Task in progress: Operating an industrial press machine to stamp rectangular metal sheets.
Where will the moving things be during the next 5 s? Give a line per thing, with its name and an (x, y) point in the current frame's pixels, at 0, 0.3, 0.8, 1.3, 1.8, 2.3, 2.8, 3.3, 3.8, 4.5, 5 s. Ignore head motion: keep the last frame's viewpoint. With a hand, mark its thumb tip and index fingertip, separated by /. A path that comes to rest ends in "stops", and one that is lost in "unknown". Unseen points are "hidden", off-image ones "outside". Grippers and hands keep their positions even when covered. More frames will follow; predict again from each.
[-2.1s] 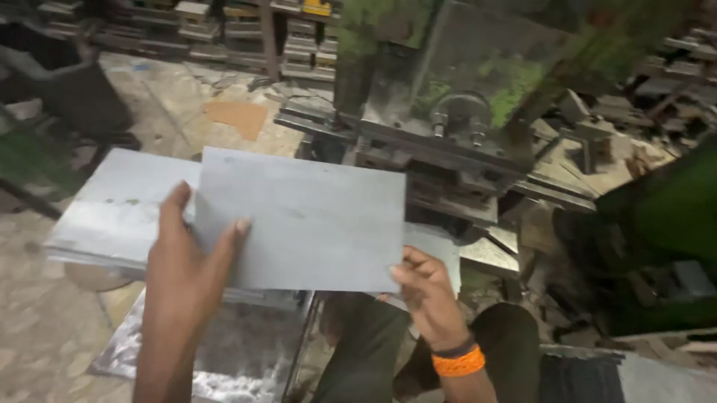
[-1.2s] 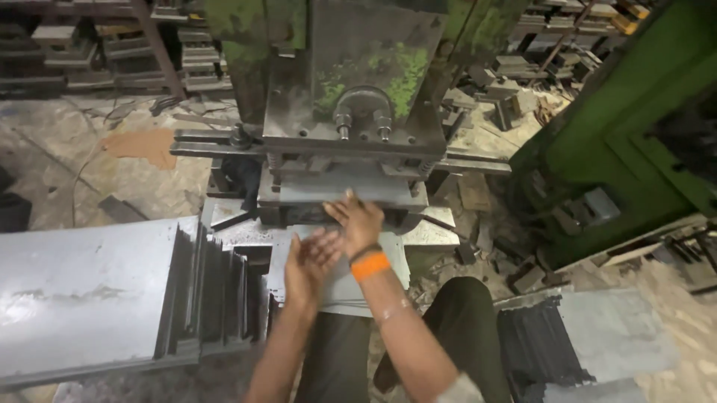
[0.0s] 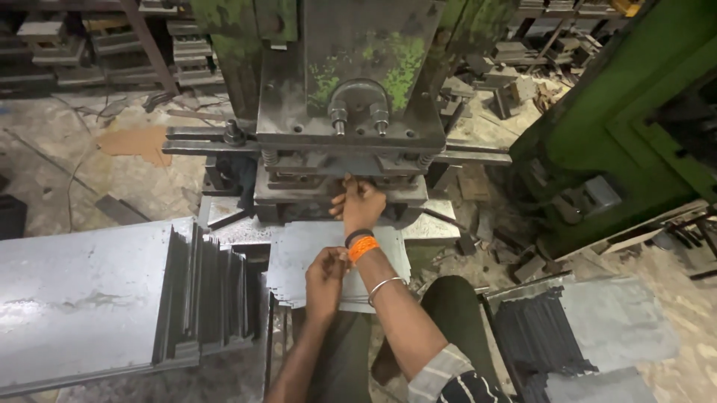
grey metal sheet: (350, 166) (349, 167) (348, 168) (333, 259) hidden hidden hidden hidden hidden hidden hidden
bundle of notched metal sheets: (336, 263) (336, 263) (336, 263) (336, 263) (337, 264) (349, 266) (385, 276) (395, 271) (356, 245) (357, 256) (355, 258)
left hand: (343, 254)/(350, 252) (344, 255)/(352, 255) (306, 263)/(311, 259) (279, 265)/(250, 249) (305, 275)/(270, 256) (336, 273)/(284, 250) (366, 277)/(327, 250) (339, 257)/(330, 247) (300, 248)/(280, 237) (311, 272)/(285, 246) (300, 266)/(286, 250)
right hand: (348, 180)/(343, 188) (347, 181)/(342, 188) (349, 181)/(346, 186) (369, 282)/(362, 297) (386, 254)/(404, 250) (405, 264)/(410, 265) (439, 284)/(443, 280) (449, 292)/(466, 295) (405, 258)/(412, 246) (405, 266)/(424, 232) (402, 258)/(411, 243)

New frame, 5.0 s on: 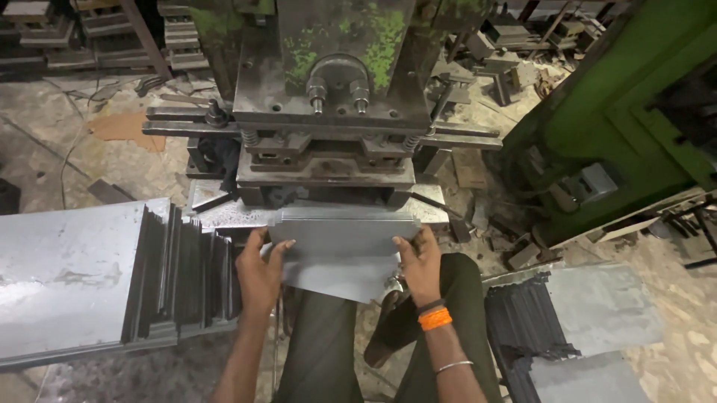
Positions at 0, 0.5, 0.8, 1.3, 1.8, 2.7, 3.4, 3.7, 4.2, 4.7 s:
bundle of notched metal sheets: (347, 238) (380, 287) (440, 341) outside outside outside (597, 393) stops
bundle of notched metal sheets: (336, 280) (336, 280) (336, 280) (336, 280) (336, 280) (336, 280) (336, 280) (336, 280) (327, 263) (345, 204)
left hand: (292, 245)/(279, 229) (322, 289)/(315, 285) (377, 331)/(365, 325) outside/(423, 395) outside outside (494, 341)/(494, 338) (279, 256)/(272, 242) (273, 273)/(263, 265) (294, 221)/(291, 215)
right hand: (395, 240)/(404, 225) (441, 288)/(440, 281) (508, 349)/(502, 340) (600, 391)/(602, 388) outside (595, 385)/(605, 392) (562, 372)/(559, 373) (412, 279)/(410, 273) (380, 260)/(382, 257) (407, 213)/(412, 208)

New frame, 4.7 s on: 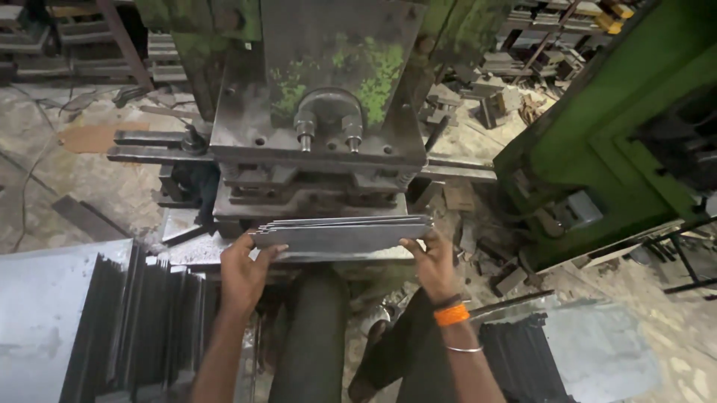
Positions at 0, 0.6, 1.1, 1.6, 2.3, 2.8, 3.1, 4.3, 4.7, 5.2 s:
bundle of notched metal sheets: (339, 234) (343, 239) (348, 243) (399, 322) outside outside outside outside outside outside
left hand: (285, 251)/(282, 245) (296, 240)/(269, 222) (294, 246)/(285, 236) (330, 305)/(308, 318) outside outside outside outside outside (544, 397)/(524, 387)
right hand: (402, 243)/(407, 238) (395, 241)/(424, 215) (402, 235)/(411, 223) (467, 322)/(465, 312) outside (578, 392)/(585, 391) (577, 391)/(584, 393) outside outside (598, 398)/outside

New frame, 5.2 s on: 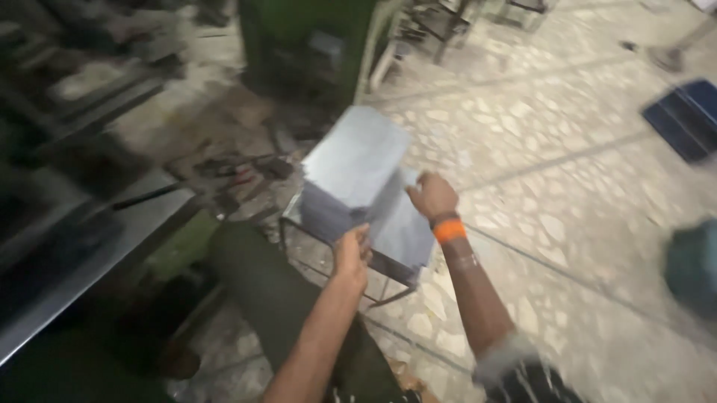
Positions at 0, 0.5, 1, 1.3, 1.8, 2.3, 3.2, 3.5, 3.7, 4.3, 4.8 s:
stained grey metal sheet: hidden outside outside outside outside outside outside (15, 345) outside outside outside
left hand: (369, 226)/(363, 229) (15, 350)/(21, 343) unknown
right hand: (407, 189)/(419, 185) (96, 386)/(108, 383) outside outside outside outside (84, 377)/(124, 376) (77, 367)/(65, 350) (33, 375)/(17, 361) (26, 306)/(40, 316) (9, 269)/(5, 275)

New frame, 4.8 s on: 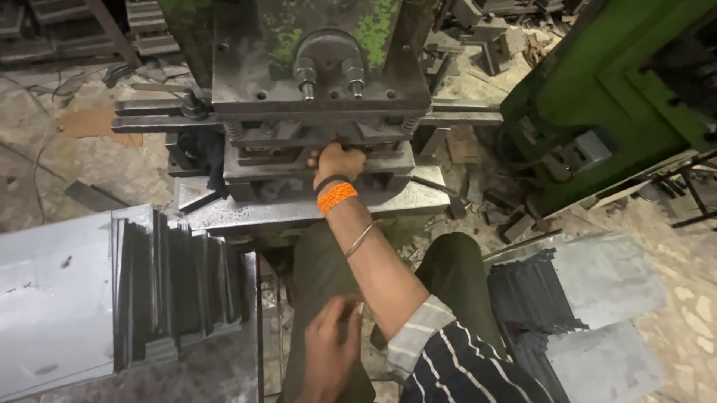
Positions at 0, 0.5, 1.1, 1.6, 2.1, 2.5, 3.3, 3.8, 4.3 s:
stained grey metal sheet: (330, 132) (341, 133) (337, 136) (332, 174) (327, 213) (310, 243) stops
grey metal sheet: (56, 305) (56, 305) (56, 305) (56, 305) (56, 305) (56, 305) (10, 305) outside outside
left hand: (358, 319)/(361, 301) (353, 310)/(356, 296) (352, 308)/(356, 290) (353, 308)/(359, 290) (308, 336)/(315, 316) (312, 339)/(320, 321) outside outside (98, 238)/(14, 212)
right hand: (339, 143)/(333, 145) (344, 144)/(337, 159) (342, 148)/(333, 162) (342, 152)/(333, 163) (339, 254)/(336, 258) (342, 271)/(334, 282) (238, 295)/(239, 310) (102, 376)/(86, 311) (185, 308)/(167, 301)

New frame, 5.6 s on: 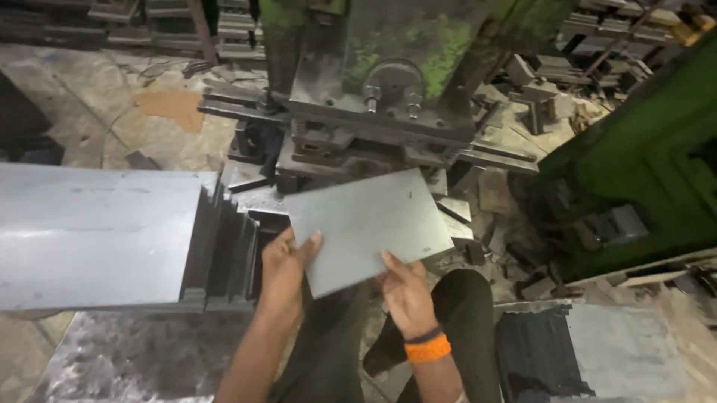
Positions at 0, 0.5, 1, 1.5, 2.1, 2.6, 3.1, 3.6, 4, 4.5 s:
grey metal sheet: (367, 229) (365, 163) (377, 149) (377, 148) (366, 185) (357, 218) (341, 251) stops
grey metal sheet: (90, 237) (90, 237) (90, 237) (90, 237) (90, 237) (90, 237) (88, 235) (311, 234) (374, 211) (379, 154)
left hand: (317, 242)/(319, 227) (321, 238)/(345, 238) (340, 258)/(356, 257) (344, 261)/(357, 258) (341, 259)/(349, 257) (308, 266)/(317, 261) (172, 212)/(117, 176) (239, 268)/(227, 230) (322, 208)/(314, 196) (321, 222)/(335, 222)
right hand: (396, 264)/(412, 274) (368, 169)/(362, 175) (379, 158)/(374, 159) (375, 157)/(365, 164) (370, 168)/(366, 164) (358, 250)/(351, 260) (252, 264)/(239, 261) (395, 238)/(394, 225) (384, 243)/(388, 247) (367, 162)/(360, 163)

